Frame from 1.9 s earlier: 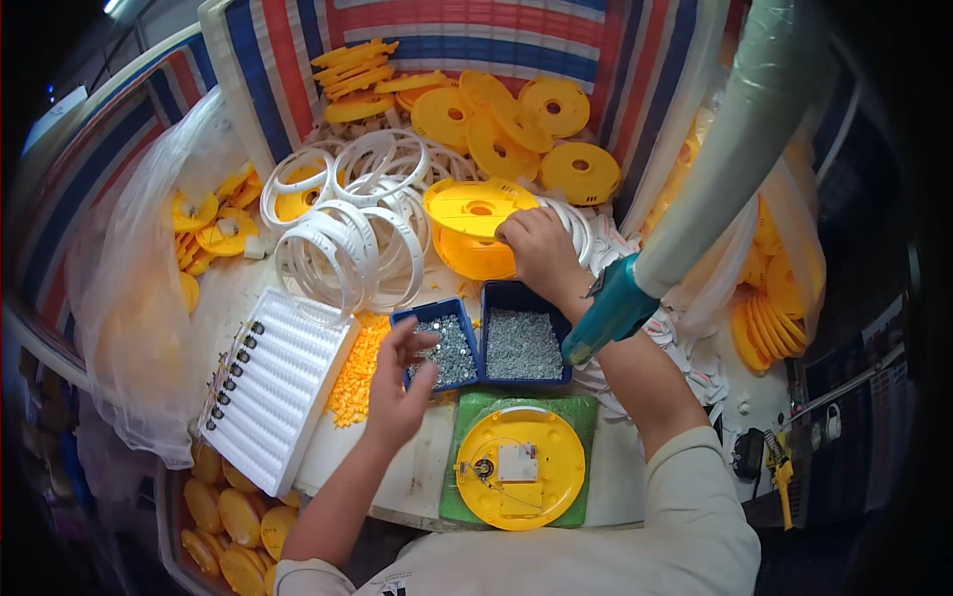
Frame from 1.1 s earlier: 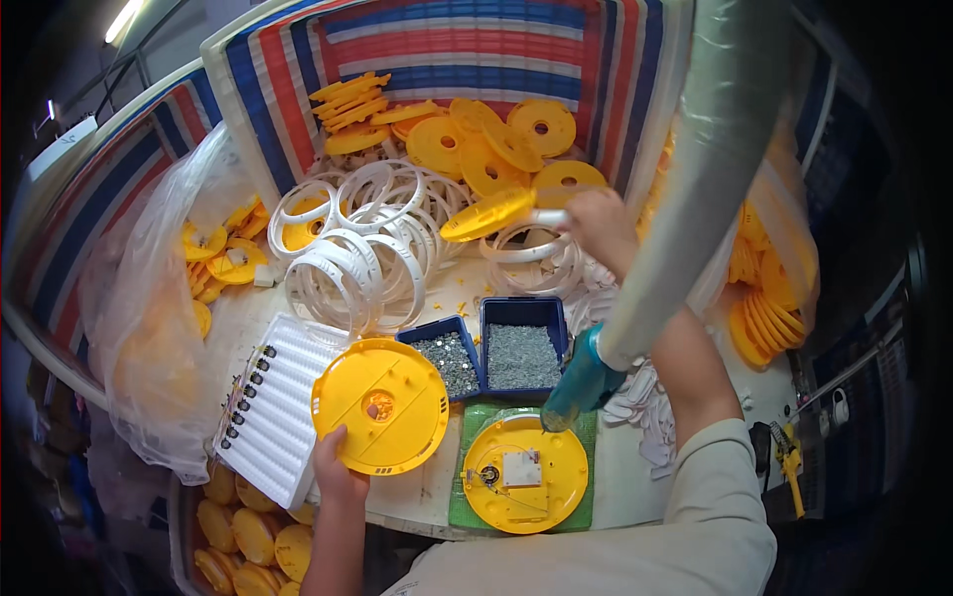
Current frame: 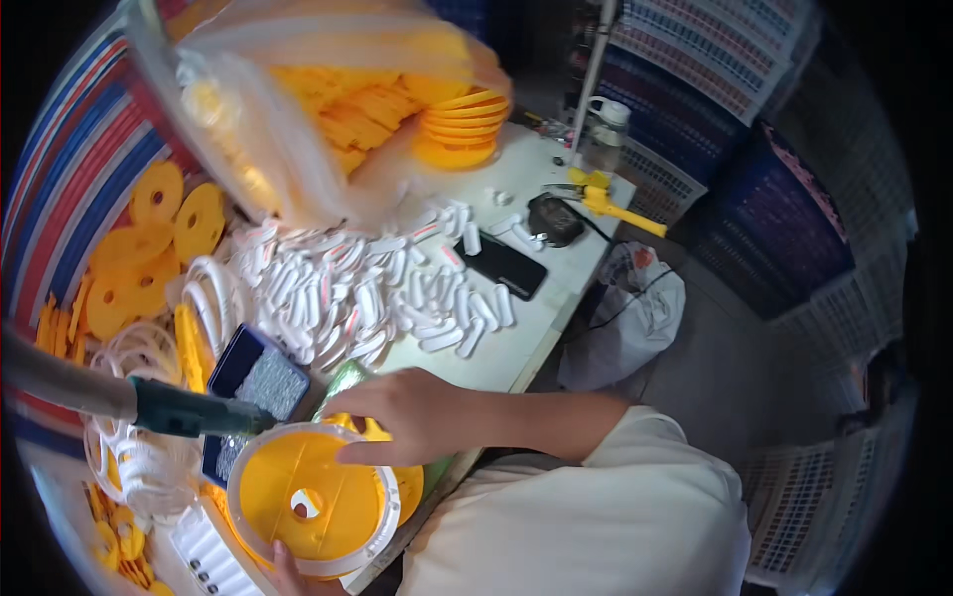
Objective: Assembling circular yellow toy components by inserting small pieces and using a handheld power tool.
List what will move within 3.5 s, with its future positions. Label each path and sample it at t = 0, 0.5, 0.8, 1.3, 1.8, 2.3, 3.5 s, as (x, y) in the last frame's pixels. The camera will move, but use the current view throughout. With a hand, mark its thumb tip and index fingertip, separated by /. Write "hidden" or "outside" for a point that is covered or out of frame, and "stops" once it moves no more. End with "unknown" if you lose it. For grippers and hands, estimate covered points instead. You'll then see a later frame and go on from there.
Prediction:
yellow round cover with centre hole: (305, 502) (341, 495) (347, 502) (337, 494) (327, 499) (363, 465) (365, 467)
white plastic ring: (314, 499) (359, 498) (356, 503) (340, 498) (328, 499) hidden hidden
left hand: (281, 542)/(267, 509) (266, 557)/(287, 498) (273, 562)/(299, 500) (293, 532)/(296, 513) (268, 537)/(273, 512) (305, 512)/(290, 500) (339, 505)/(330, 486)
right hand: (342, 450)/(337, 421) (357, 422)/(337, 407) (347, 432)/(330, 418) (367, 451)/(372, 447) (385, 486)/(360, 474) (381, 471)/(368, 456) (392, 470)/(360, 457)

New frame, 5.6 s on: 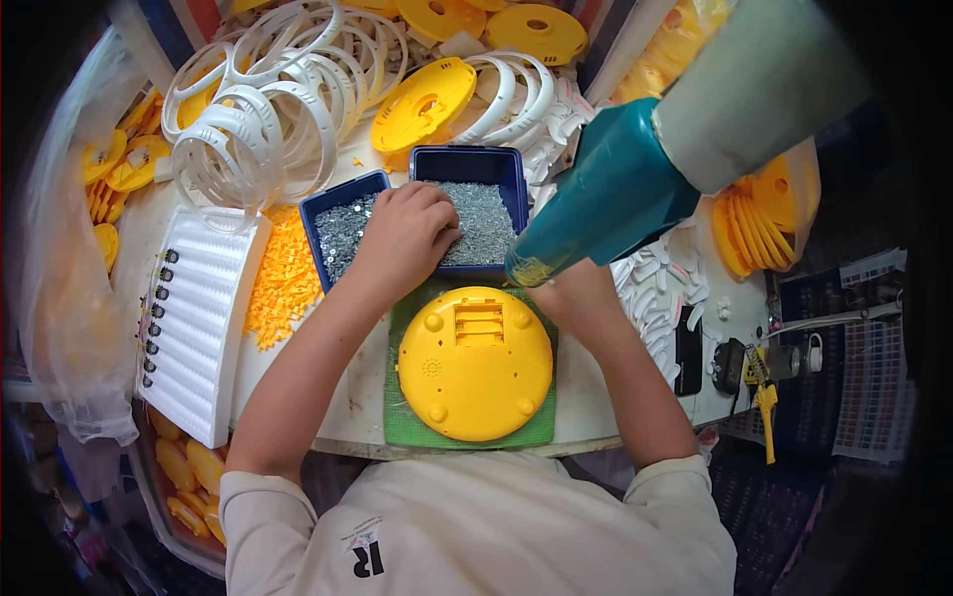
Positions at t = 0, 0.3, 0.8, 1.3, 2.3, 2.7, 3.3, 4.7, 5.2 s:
left hand: (456, 234)/(456, 221) (461, 231)/(453, 220) (448, 238)/(447, 226) (440, 391)/(441, 382) (433, 395)/(441, 385) (446, 276)/(453, 257) (453, 242)/(444, 230) (437, 290)/(430, 288) (415, 307)/(430, 296)
right hand: (521, 260)/(524, 252) (526, 359)/(527, 351) (518, 291)/(523, 274) (485, 228)/(488, 223) (543, 309)/(542, 304) (529, 299)/(525, 291) (486, 237)/(486, 222) (559, 351)/(560, 348) (558, 358)/(556, 354)

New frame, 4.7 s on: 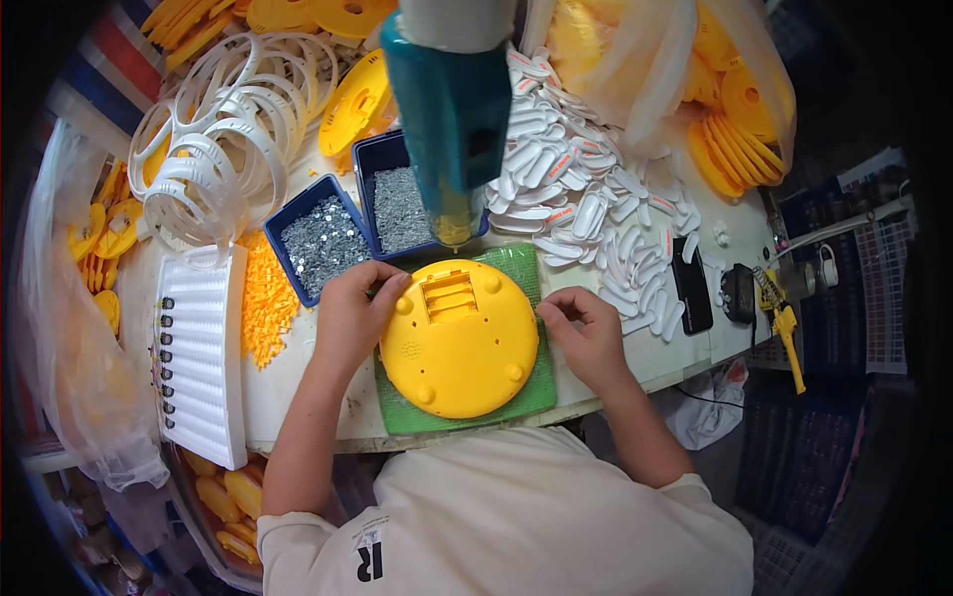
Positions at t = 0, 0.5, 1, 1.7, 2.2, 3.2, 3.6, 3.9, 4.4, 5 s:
teal electric screwdriver: (450, 127) (450, 127) (450, 127) (450, 127) (450, 127) (450, 127) (450, 127) (450, 127) (500, 118) (637, 275)
left hand: (404, 278)/(399, 277) (386, 299)/(398, 285) (393, 223)/(394, 208) (373, 319)/(368, 312) (381, 347)/(381, 338) (403, 216)/(397, 205) (402, 212)/(397, 203) (395, 249)/(388, 241) (436, 420)/(432, 414) (411, 357)/(388, 315)
right hand: (542, 311)/(543, 308) (542, 318)/(541, 315) (540, 323)/(541, 323) (467, 219)/(469, 206) (443, 197)/(432, 187) (538, 382)/(541, 376) (514, 402)/(523, 394) (526, 376)/(550, 349) (529, 124)/(407, 121) (662, 287)/(513, 235)

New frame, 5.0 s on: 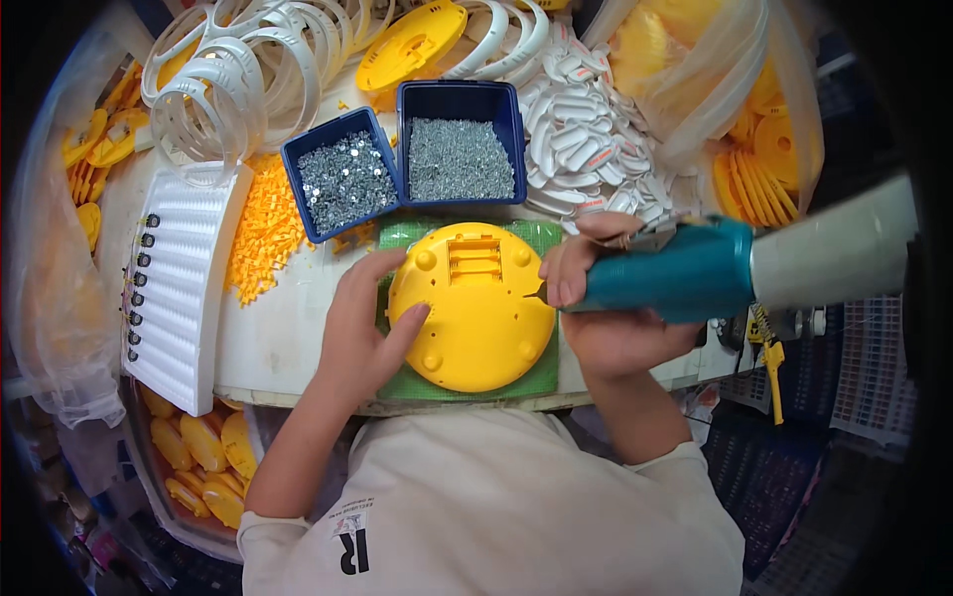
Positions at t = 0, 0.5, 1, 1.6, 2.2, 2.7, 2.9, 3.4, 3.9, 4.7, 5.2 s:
yellow round toy base with battery compartment: (472, 307) (473, 307) (457, 305) (507, 293) (466, 316) (464, 318) (465, 312) (468, 315) (479, 315) (475, 314) (468, 307)
teal electric screwdriver: (658, 277) (594, 291) (546, 316) (561, 278) (472, 227) (446, 236) (533, 186) (502, 184) (637, 199) (659, 236) (642, 297)
left hand: (417, 316)/(402, 266) (439, 296)/(416, 235) (442, 291)/(413, 230) (497, 263)/(463, 201) (447, 302)/(400, 250) (446, 302)/(403, 246) (450, 288)/(420, 231) (465, 264)/(445, 222) (509, 274)/(501, 236) (528, 276)/(511, 245) (547, 335)/(533, 303)
right hand: (710, 288)/(577, 205) (624, 299)/(518, 264) (577, 325)/(443, 283) (585, 304)/(489, 250) (552, 219)/(390, 205) (507, 237)/(372, 225) (607, 197)/(434, 149) (550, 182)/(432, 174) (691, 220)/(562, 150) (697, 267)/(580, 179) (682, 321)/(586, 262)

